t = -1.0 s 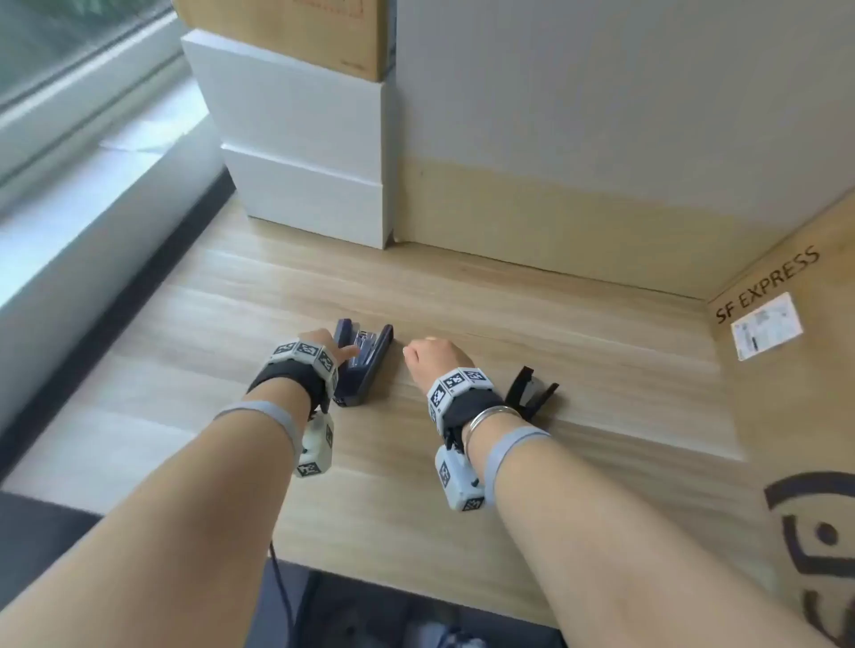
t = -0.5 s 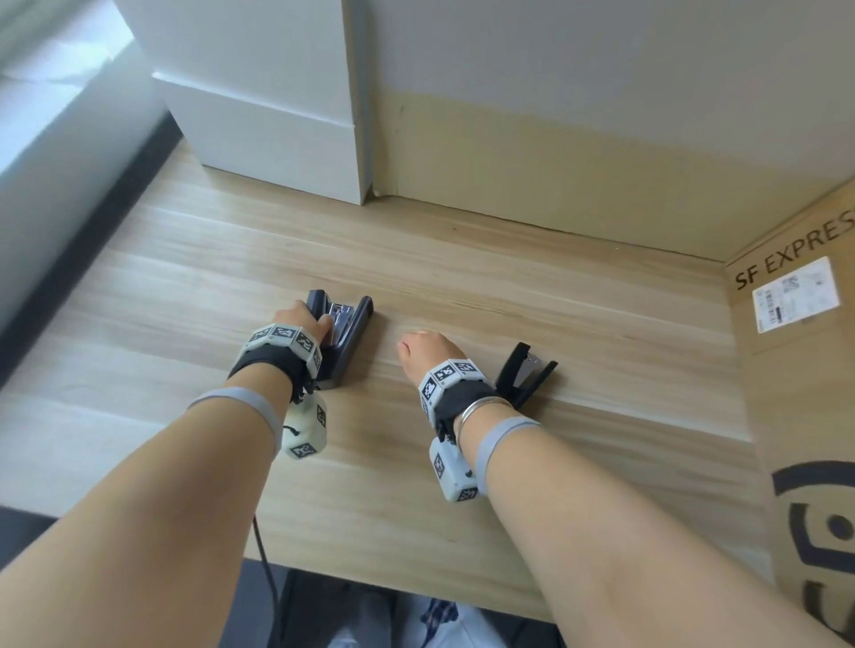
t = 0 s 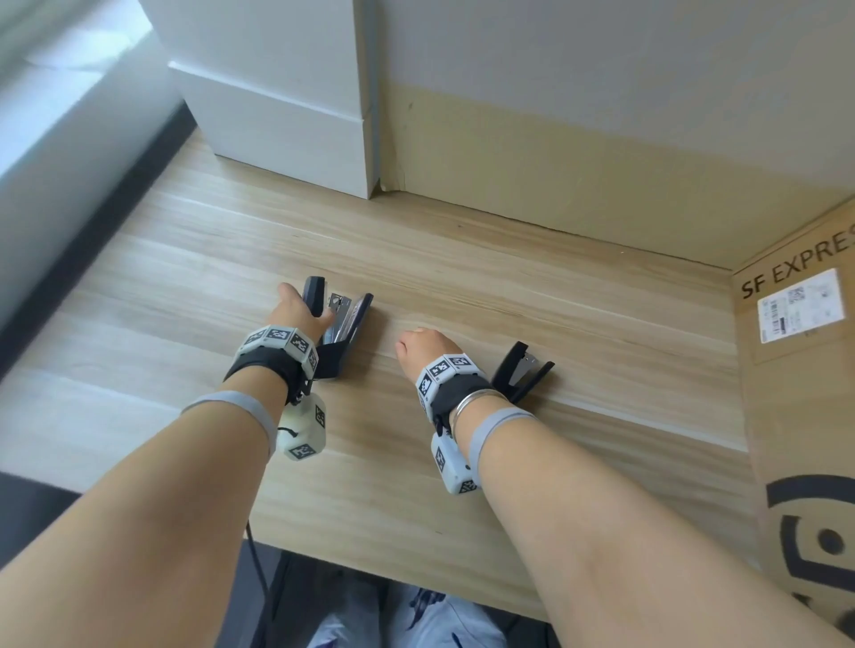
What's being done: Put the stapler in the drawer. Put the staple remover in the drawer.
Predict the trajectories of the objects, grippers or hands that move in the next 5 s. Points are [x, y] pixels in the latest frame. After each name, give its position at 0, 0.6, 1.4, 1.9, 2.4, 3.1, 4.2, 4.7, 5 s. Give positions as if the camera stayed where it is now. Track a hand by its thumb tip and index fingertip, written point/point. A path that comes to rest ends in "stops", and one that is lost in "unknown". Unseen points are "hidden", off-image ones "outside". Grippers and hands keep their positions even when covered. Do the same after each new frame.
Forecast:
large dark gray stapler: [335, 329] [281, 356] outside [95, 592] [131, 565] hidden hidden hidden hidden
small black staple remover: [521, 374] [521, 374] [521, 374] [521, 374] [521, 374] [521, 374] [519, 362] [451, 372] [324, 419]
left hand: [332, 309]/[300, 305] [286, 355]/[255, 340] outside [109, 604]/[80, 593] [135, 584]/[111, 565] [124, 573]/[128, 552] [271, 399]/[250, 398] [259, 413]/[247, 410] [193, 460]/[194, 455]
right hand: [405, 337]/[408, 350] [370, 368]/[374, 367] [263, 456]/[277, 411] [262, 456]/[276, 411] [259, 460]/[278, 411] [265, 465]/[273, 418] [489, 382]/[538, 343] [448, 399]/[461, 362] [308, 421]/[329, 402]

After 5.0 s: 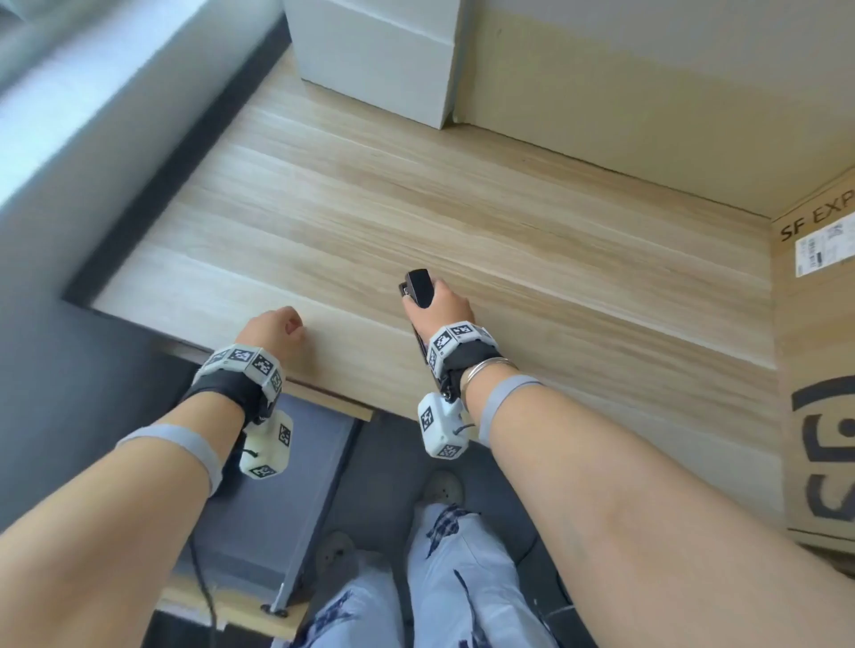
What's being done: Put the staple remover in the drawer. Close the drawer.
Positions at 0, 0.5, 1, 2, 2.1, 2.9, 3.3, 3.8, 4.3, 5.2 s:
small black staple remover: [418, 295] [239, 424] [285, 464] [268, 470] [268, 470] [268, 470] [268, 470] [268, 470] hidden hidden
gray drawer with wooden front: [267, 508] [267, 508] [267, 508] [267, 508] [267, 508] [267, 508] [252, 477] [260, 452] [274, 413] [275, 380]
left hand: [299, 328]/[295, 328] [176, 431]/[185, 430] [193, 457]/[199, 461] [180, 462]/[193, 460] [173, 464]/[188, 461] [136, 605]/[135, 615] [157, 582]/[162, 589] [189, 502]/[185, 513] [237, 431]/[224, 440] [285, 389]/[251, 389]
right hand: [406, 295]/[419, 286] [221, 424]/[243, 406] [279, 457]/[310, 442] [283, 424]/[289, 430] [278, 411]/[280, 417] [363, 348]/[362, 336] [365, 349]/[363, 334] [362, 352]/[361, 337] stops

